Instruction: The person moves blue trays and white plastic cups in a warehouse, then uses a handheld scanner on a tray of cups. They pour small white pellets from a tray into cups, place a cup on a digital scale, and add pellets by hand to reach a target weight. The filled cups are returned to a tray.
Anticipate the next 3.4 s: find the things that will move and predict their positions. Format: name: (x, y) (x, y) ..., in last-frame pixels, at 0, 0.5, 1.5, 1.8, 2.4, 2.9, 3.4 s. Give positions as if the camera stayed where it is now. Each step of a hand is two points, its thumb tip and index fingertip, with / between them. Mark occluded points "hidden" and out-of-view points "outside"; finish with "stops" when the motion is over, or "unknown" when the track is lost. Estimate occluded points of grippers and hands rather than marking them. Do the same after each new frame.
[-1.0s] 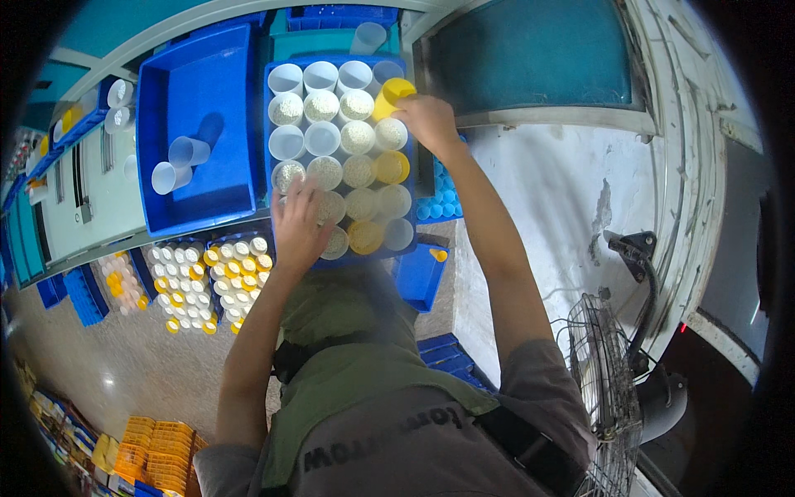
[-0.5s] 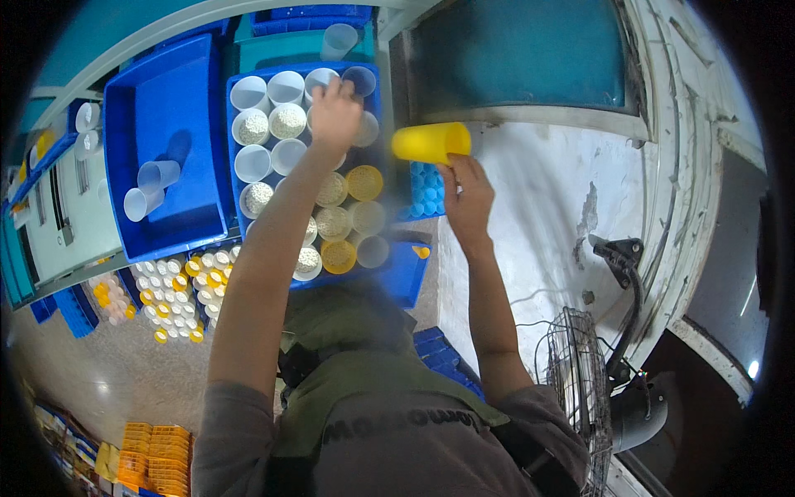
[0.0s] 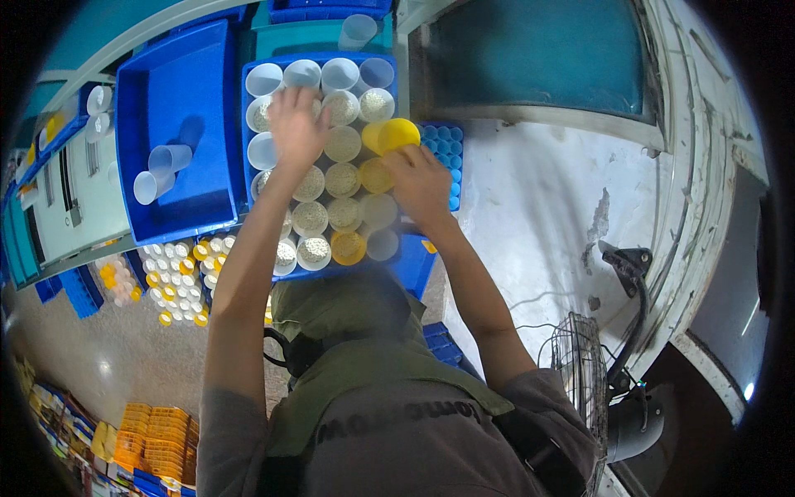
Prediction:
yellow plastic cup: (391, 135) (374, 137) stops
left hand: (329, 110)/(319, 96) (283, 229)/(266, 205) (296, 214)/(269, 183) (295, 213)/(268, 183) (303, 220)/(268, 181) stops
right hand: (392, 168)/(390, 161) (366, 146)/(380, 117) (383, 176)/(398, 152) (361, 233)/(368, 208) (358, 211)/(383, 178) (357, 211)/(381, 179) (358, 80)/(364, 59)

